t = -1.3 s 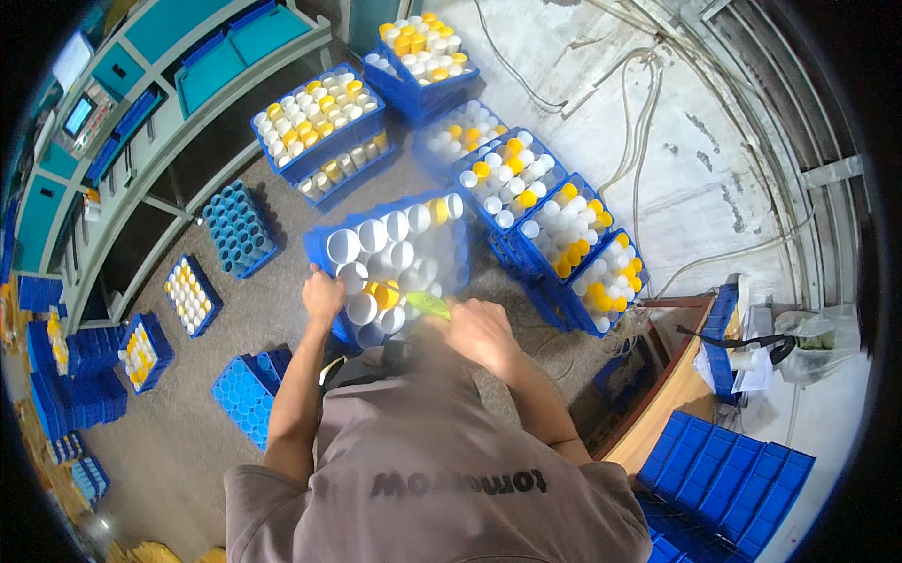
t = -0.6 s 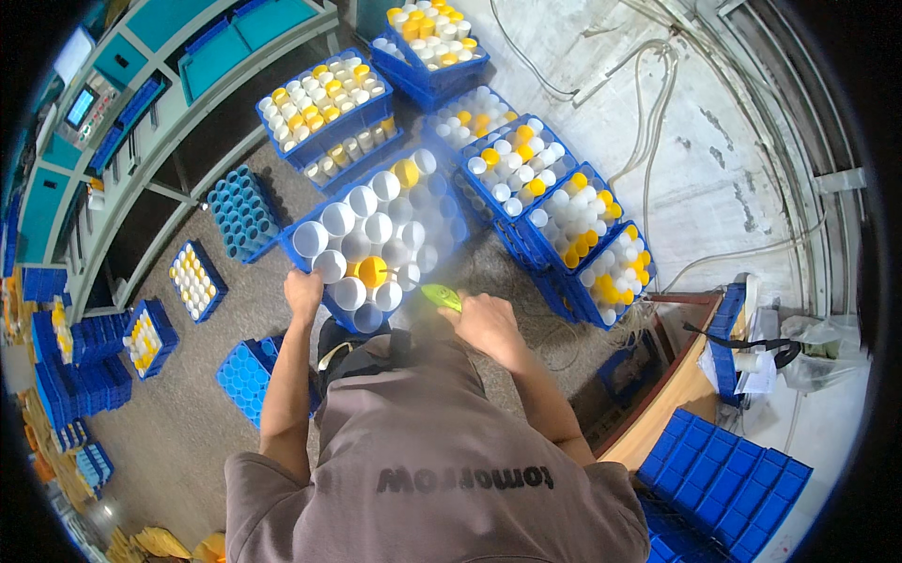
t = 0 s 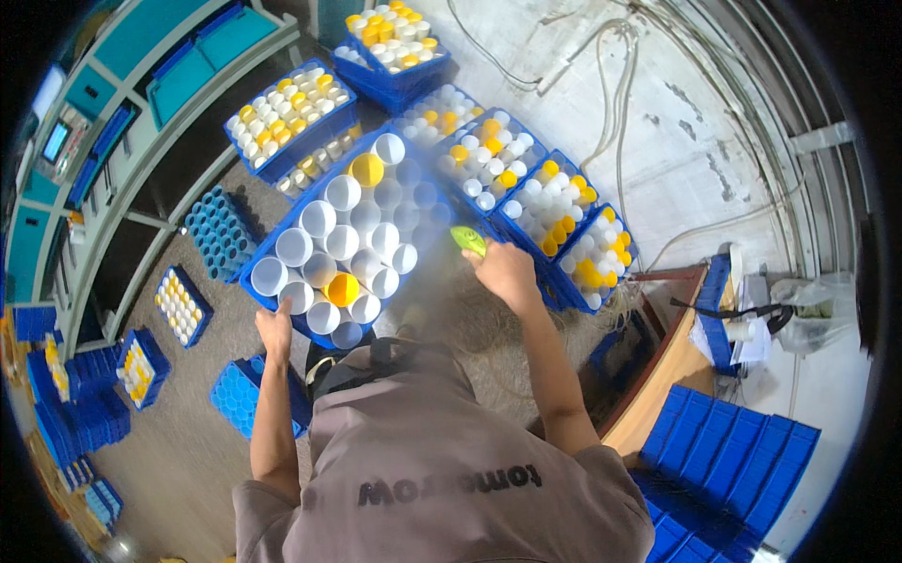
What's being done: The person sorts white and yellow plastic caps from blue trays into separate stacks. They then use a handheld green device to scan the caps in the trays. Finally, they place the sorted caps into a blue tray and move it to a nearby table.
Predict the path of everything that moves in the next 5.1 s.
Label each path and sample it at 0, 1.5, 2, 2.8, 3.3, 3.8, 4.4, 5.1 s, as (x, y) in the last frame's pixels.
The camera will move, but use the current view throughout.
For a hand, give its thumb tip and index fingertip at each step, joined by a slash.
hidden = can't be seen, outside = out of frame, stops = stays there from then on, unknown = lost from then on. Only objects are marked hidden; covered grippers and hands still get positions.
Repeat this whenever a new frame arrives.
blue tray of white and yellow cups: (348, 236) (359, 230) (348, 233) (350, 232) (355, 235) (366, 232) (372, 239) (379, 248)
green air gun with metal nozzle: (469, 241) (479, 284) (436, 305) (409, 322) (416, 298) (490, 238) (438, 268) (403, 272)
left hand: (287, 299)/(280, 318) (290, 282)/(287, 284) (291, 275)/(285, 285) (295, 267)/(288, 273) (293, 276)/(286, 286) (298, 278)/(291, 295) (311, 273)/(302, 286) (324, 271)/(311, 275)
right hand: (467, 254)/(488, 256) (478, 295)/(498, 296) (437, 317)/(458, 316) (412, 335)/(428, 330) (422, 312)/(440, 307) (485, 250)/(503, 256) (436, 284)/(458, 279) (406, 290)/(428, 279)

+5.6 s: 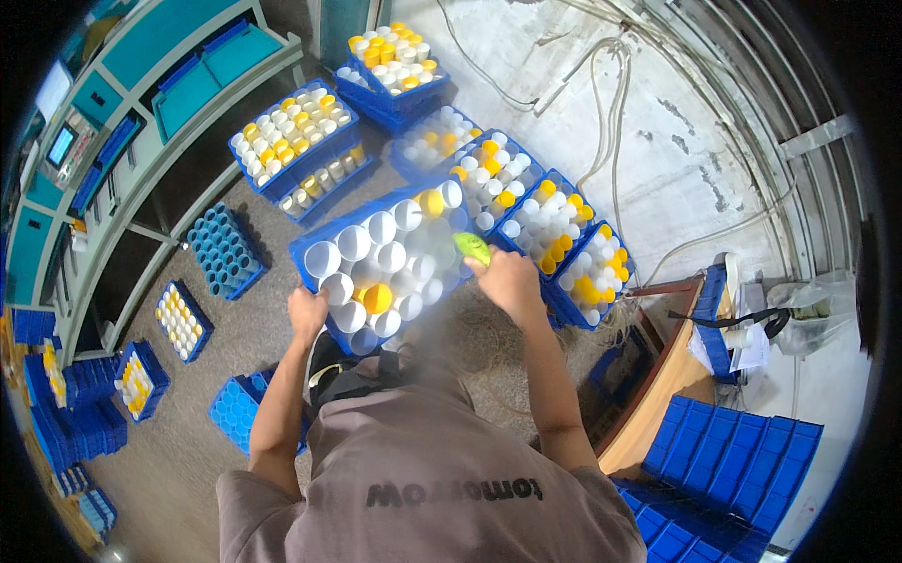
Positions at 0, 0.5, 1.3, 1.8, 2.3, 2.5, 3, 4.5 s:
blue tray of white and yellow cups: (385, 260) (380, 256) (345, 212) (227, 143) (181, 103) stops
blue tray of white and yellow cups: (493, 177) (493, 177) (493, 177) (493, 177) (493, 177) (493, 177) (493, 177) (412, 259)
green air gun with metal nozzle: (472, 248) (449, 259) (484, 182) (398, 139) (368, 159) (374, 155) (487, 292) (469, 293)
left hand: (323, 291)/(311, 291) (320, 284)/(309, 291) (283, 260)/(282, 262) (209, 188)/(212, 191) (190, 115)/(198, 125) (263, 132)/(266, 133) (387, 222)/(383, 227) (369, 281)/(336, 282)
right hand: (470, 259)/(491, 264) (447, 271)/(470, 270) (482, 199)/(505, 197) (389, 148)/(405, 148) (355, 163)/(372, 170) (360, 162)/(377, 159) (463, 283)/(489, 290) (474, 306)/(486, 296)

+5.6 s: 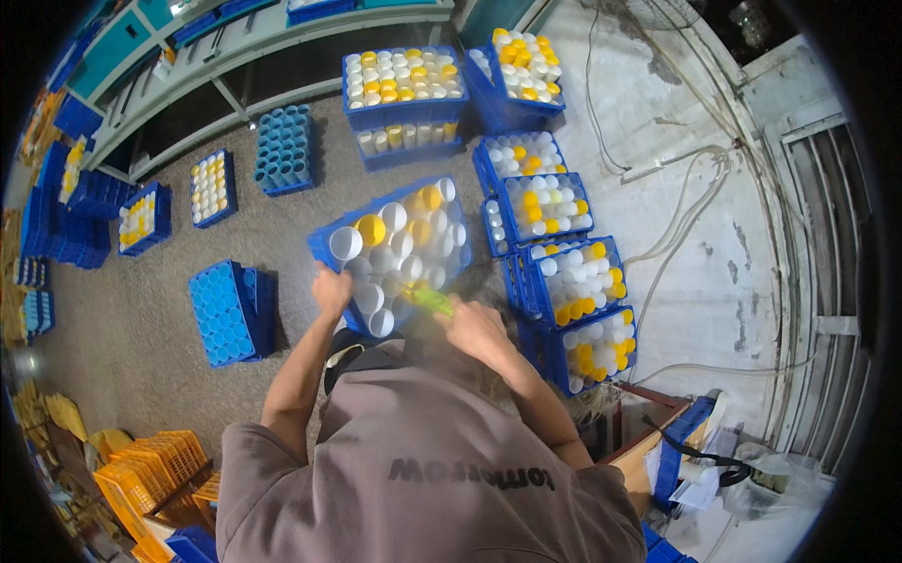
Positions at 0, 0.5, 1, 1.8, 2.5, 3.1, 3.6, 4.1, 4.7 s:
blue tray of white and yellow cups: (395, 253) (403, 256) (407, 259) (423, 271) (409, 247) (378, 206) (369, 188) (386, 177) (420, 157)
green air gun with metal nozzle: (430, 300) (444, 307) (496, 287) (531, 269) (437, 250) (383, 243) (416, 207) (480, 178) (530, 171)
left hand: (346, 271)/(321, 265) (351, 276)/(319, 263) (349, 282)/(330, 275) (356, 287)/(341, 286) (361, 252)/(332, 232) (331, 214)/(313, 210) (317, 206)/(308, 211) (320, 201)/(315, 209) (352, 176)/(350, 178)
right hand: (441, 314)/(456, 307) (451, 324)/(467, 316) (498, 300)/(510, 299) (532, 279)/(543, 279) (440, 264)/(456, 257) (383, 250)/(401, 250) (414, 215)/(433, 217) (476, 182)/(493, 190) (529, 174)/(542, 183)

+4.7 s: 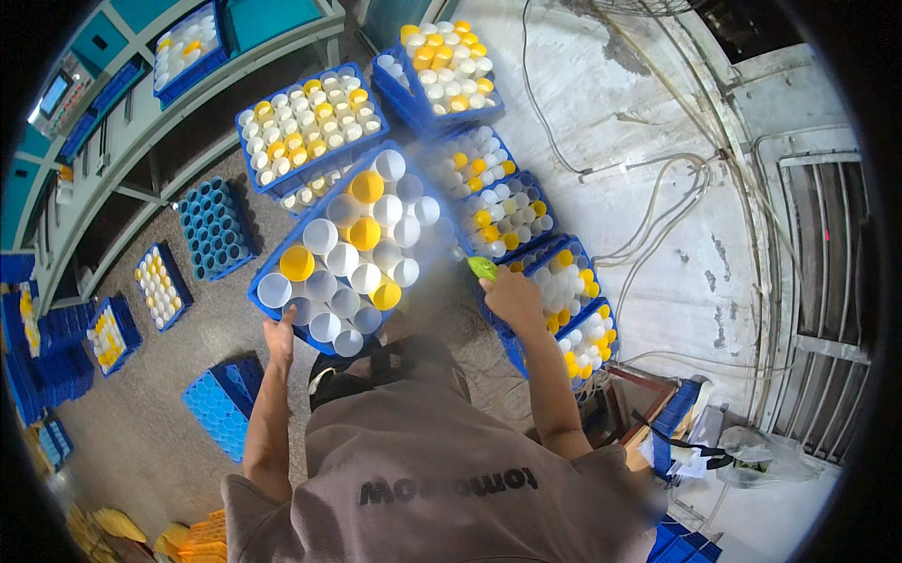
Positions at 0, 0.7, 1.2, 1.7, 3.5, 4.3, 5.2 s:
blue tray of white and yellow cups: (354, 249) (356, 222) (343, 199) (311, 143) outside stops
green air gun with metal nozzle: (482, 267) (468, 273) (435, 267) (338, 143) (384, 130) (327, 114) (418, 269)
left hand: (291, 308)/(290, 305) (298, 282)/(298, 291) (295, 235)/(285, 246) (259, 171)/(244, 176) (131, 147)/(121, 149) (75, 133)/(66, 131) (360, 121)/(366, 123)
right hand: (482, 277)/(498, 276) (473, 282)/(486, 277) (442, 278)/(460, 272) (344, 158)/(367, 148) (376, 136)/(385, 138) (316, 121)/(332, 121) (407, 284)/(425, 284)

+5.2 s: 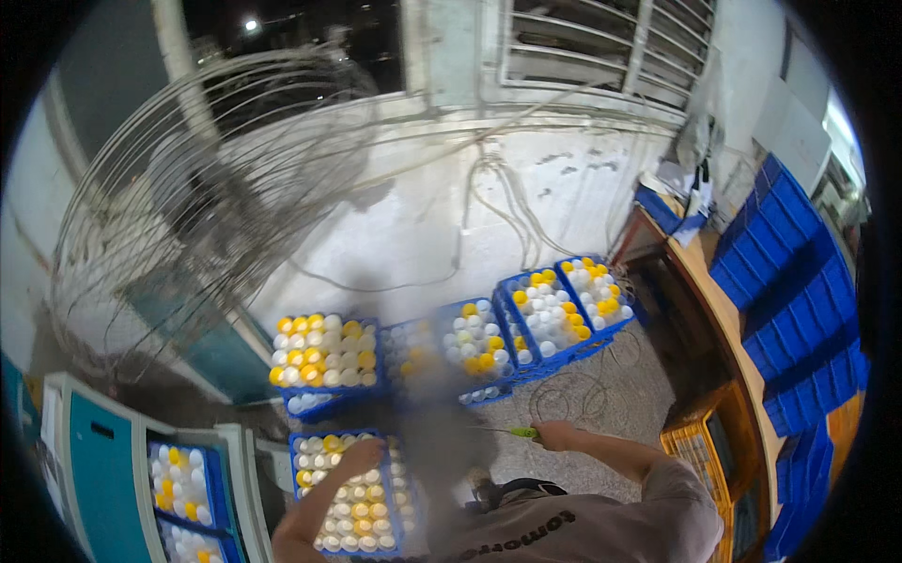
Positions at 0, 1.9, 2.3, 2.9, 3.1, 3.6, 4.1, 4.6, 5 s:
green air gun with metal nozzle: (524, 432) (706, 299) (712, 241) hidden hidden hidden hidden hidden hidden
left hand: (381, 453)/(382, 447) (693, 338)/(688, 328) (707, 258)/(704, 260) (728, 501)/(727, 502) (775, 496)/(780, 495) (805, 474)/(807, 472) unknown
right hand: (536, 442)/(536, 428) (707, 319)/(714, 317) (676, 456)/(672, 464) (641, 540)/(629, 542) outside unknown

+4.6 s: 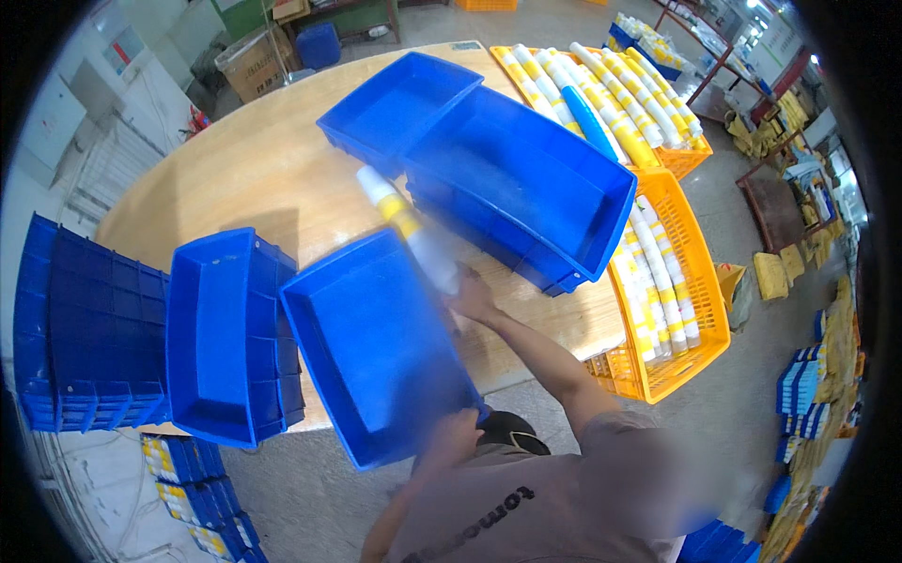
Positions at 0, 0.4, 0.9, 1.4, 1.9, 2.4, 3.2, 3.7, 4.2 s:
nested stack of white and yellow cups: (409, 229) (374, 261) (364, 436) (356, 433) (347, 445) (366, 444) (348, 441) (363, 450) (358, 446)
white plastic cup: hidden hidden (356, 316) (374, 264) stops
white plastic cup: hidden hidden hidden (343, 303) (342, 282) stops
yellow plastic cup: hidden hidden hidden hidden (329, 354) (308, 323) stops
translucent plastic cup: hidden hidden hidden hidden hidden (353, 329) (388, 290) stops
white plastic cup: hidden hidden hidden hidden hidden hidden hidden (369, 358) (404, 318)
left hand: (483, 436)/(474, 414) (330, 316)/(303, 296) (317, 354)/(364, 350) (316, 354)/(358, 347) (304, 387)/(340, 375) (327, 386)/(367, 381) (312, 412)/(352, 404) (345, 428)/(378, 428) (340, 430)/(376, 431)
right hand: (440, 299)/(455, 263) (462, 357)/(464, 304) (363, 314)/(343, 332) (358, 305)/(340, 326) (343, 327)/(332, 347) (363, 326)/(350, 347) (346, 339)/(334, 356) (369, 360)/(360, 372) (371, 392)/(363, 389)

